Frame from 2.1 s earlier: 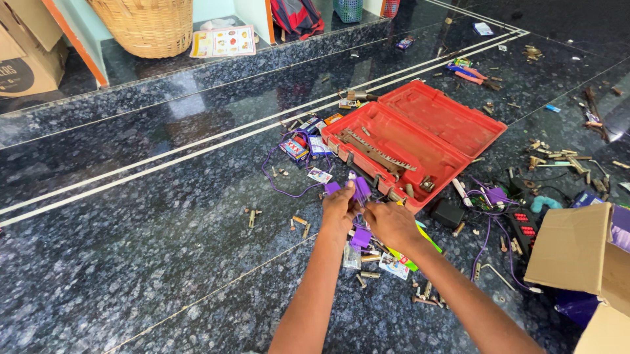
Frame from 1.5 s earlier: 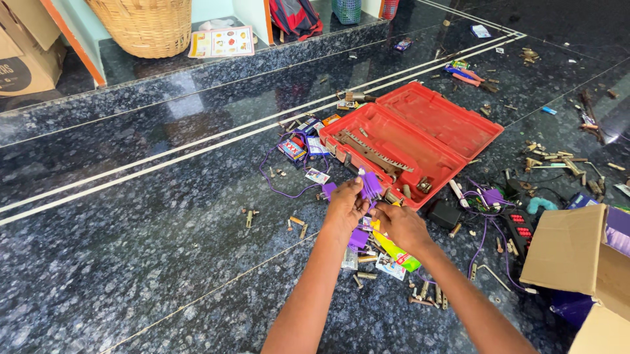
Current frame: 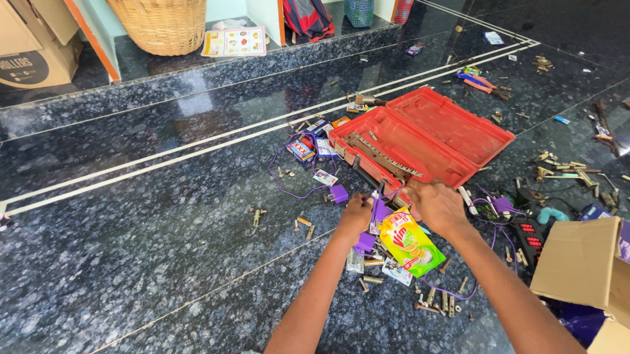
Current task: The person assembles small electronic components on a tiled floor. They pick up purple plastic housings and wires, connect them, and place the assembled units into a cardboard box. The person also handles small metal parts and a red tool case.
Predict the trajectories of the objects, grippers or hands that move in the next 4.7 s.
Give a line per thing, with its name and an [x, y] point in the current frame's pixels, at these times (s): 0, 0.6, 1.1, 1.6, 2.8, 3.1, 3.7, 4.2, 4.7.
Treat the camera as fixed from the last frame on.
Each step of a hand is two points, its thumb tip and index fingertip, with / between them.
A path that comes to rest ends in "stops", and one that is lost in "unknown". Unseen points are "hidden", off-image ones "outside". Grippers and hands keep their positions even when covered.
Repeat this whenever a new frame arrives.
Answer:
purple charger with cable: [380, 210] [367, 196] [373, 193] [385, 197] [388, 198] [381, 192] [356, 190] [358, 189] [374, 192]
left hand: [371, 199]/[368, 198] [358, 192]/[360, 186] [361, 187]/[366, 186] [376, 189]/[384, 186] [382, 202]/[379, 189] [375, 194]/[372, 185] [345, 186]/[350, 186] [345, 184]/[350, 184] [363, 185]/[370, 184]
right hand: [406, 192]/[411, 191] [376, 216]/[377, 214] [380, 218]/[384, 217] [398, 213]/[401, 211] [399, 196]/[398, 194] [394, 195]/[390, 189] [370, 202]/[370, 199] [370, 211]/[371, 214] [386, 208]/[390, 207]

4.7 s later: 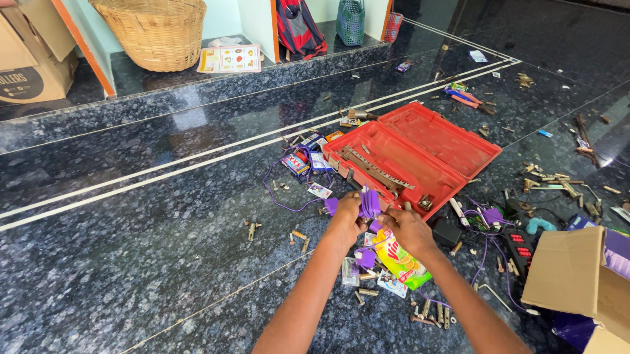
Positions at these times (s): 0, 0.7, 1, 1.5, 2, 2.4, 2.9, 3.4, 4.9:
purple charger with cable: [369, 204] [390, 216] [382, 214] [352, 199] [367, 197] [386, 209] [389, 225] [374, 223] [373, 254]
left hand: [358, 197]/[365, 196] [387, 203]/[386, 199] [376, 204]/[373, 199] [341, 189]/[348, 194] [356, 190]/[364, 192] [379, 198]/[388, 204] [386, 211]/[386, 205] [363, 221]/[369, 209] [370, 258]/[372, 244]
right hand: [381, 219]/[384, 218] [402, 193]/[399, 187] [395, 202]/[394, 198] [369, 221]/[372, 219] [378, 225]/[380, 221] [402, 219]/[400, 210] [404, 206]/[403, 202] [390, 222]/[389, 220] [388, 252]/[380, 247]

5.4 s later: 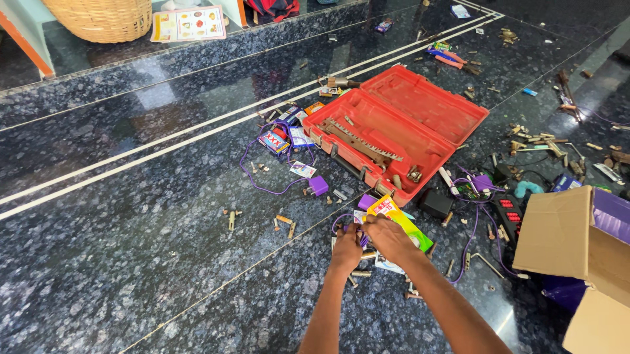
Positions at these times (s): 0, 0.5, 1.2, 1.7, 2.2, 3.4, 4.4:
purple charger with cable: [361, 237] [362, 236] [360, 238] [362, 238] [360, 236] [351, 230] [347, 229]
left hand: [357, 236]/[357, 225] [356, 233]/[356, 223] [355, 235]/[354, 225] [356, 232]/[356, 225] [356, 229]/[358, 224] [343, 230]/[348, 223] [333, 229]/[337, 225]
right hand: [374, 236]/[366, 229] [371, 226]/[364, 225] [364, 226]/[360, 226] [371, 230]/[369, 229] [375, 238]/[370, 221] [371, 244]/[368, 244] [352, 267]/[351, 266]

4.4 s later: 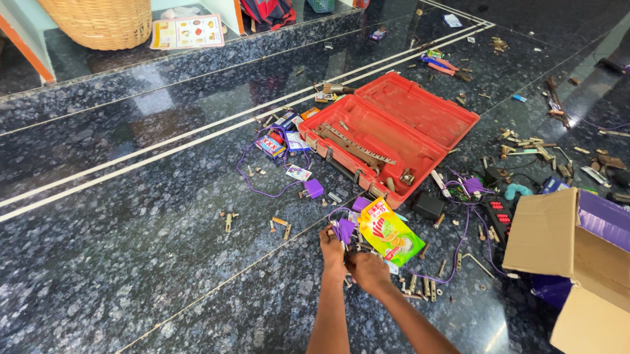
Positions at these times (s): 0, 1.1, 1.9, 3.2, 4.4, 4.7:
purple charger with cable: [345, 230] [427, 224] [597, 277] hidden hidden hidden
purple charger with cable: hidden [350, 228] [350, 228] [350, 228] [337, 224] [345, 212]
left hand: [331, 230]/[335, 226] [422, 230]/[414, 214] [566, 322]/[582, 295] [493, 298]/[513, 274] [341, 234]/[328, 217] [342, 220]/[343, 204]
right hand: [349, 266]/[349, 265] [427, 239]/[433, 218] [590, 283]/[612, 274] [577, 276]/[592, 272] [374, 270]/[376, 245] [380, 258]/[386, 237]

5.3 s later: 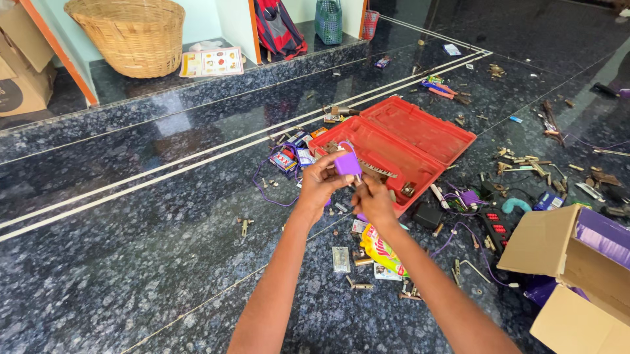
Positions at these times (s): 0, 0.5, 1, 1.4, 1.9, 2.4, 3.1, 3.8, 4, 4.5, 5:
purple charger with cable: [348, 165] [325, 181] [366, 186] [328, 176] [312, 190] [357, 190] [346, 180] [360, 183] [364, 187] [358, 198] [377, 211]
left hand: [351, 181]/[347, 155] [330, 188]/[322, 169] [360, 194]/[359, 172] [334, 186]/[326, 167] [318, 198]/[316, 177] [356, 201]/[357, 176] [348, 186]/[337, 173] [363, 188]/[355, 177] [365, 191]/[357, 179] [363, 204]/[357, 192] [379, 223]/[374, 205]
right hand: [361, 183]/[354, 183] [335, 207]/[330, 210] [367, 199]/[371, 195] [337, 217]/[336, 213] [339, 187]/[336, 184] [374, 172]/[368, 171] [355, 205]/[353, 209] [367, 214]/[363, 210] [366, 217]/[361, 212] [367, 218]/[371, 215] [384, 205]/[382, 196]

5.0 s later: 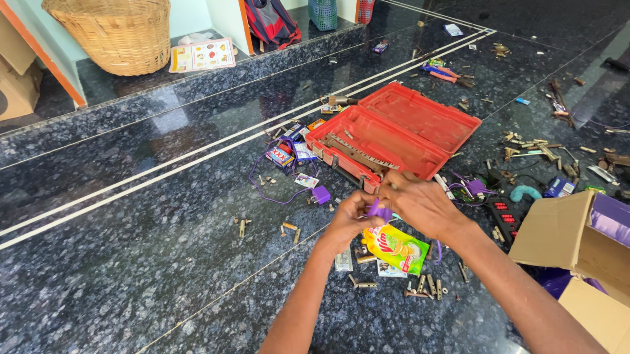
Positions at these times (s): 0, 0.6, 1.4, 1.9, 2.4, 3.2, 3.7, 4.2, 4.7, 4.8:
purple charger with cable: [380, 211] [392, 207] [393, 211] [364, 175] [374, 187] [348, 185] [346, 180] [347, 185] [359, 191] [362, 191]
left hand: [383, 222]/[377, 204] [385, 213]/[385, 195] [389, 221]/[392, 200] [363, 182]/[360, 163] [373, 195]/[370, 174] [349, 190]/[340, 177] [344, 183]/[339, 175] [344, 187]/[339, 183] [361, 194]/[349, 180] [364, 196]/[354, 180]
right hand: [387, 205]/[385, 195] [394, 188]/[393, 185] [397, 189]/[397, 197] [417, 182]/[411, 180] [381, 190]/[377, 189] [356, 208]/[352, 214] [368, 206]/[365, 206] [370, 209]/[371, 208] [368, 211]/[372, 214] [374, 208]/[377, 210]

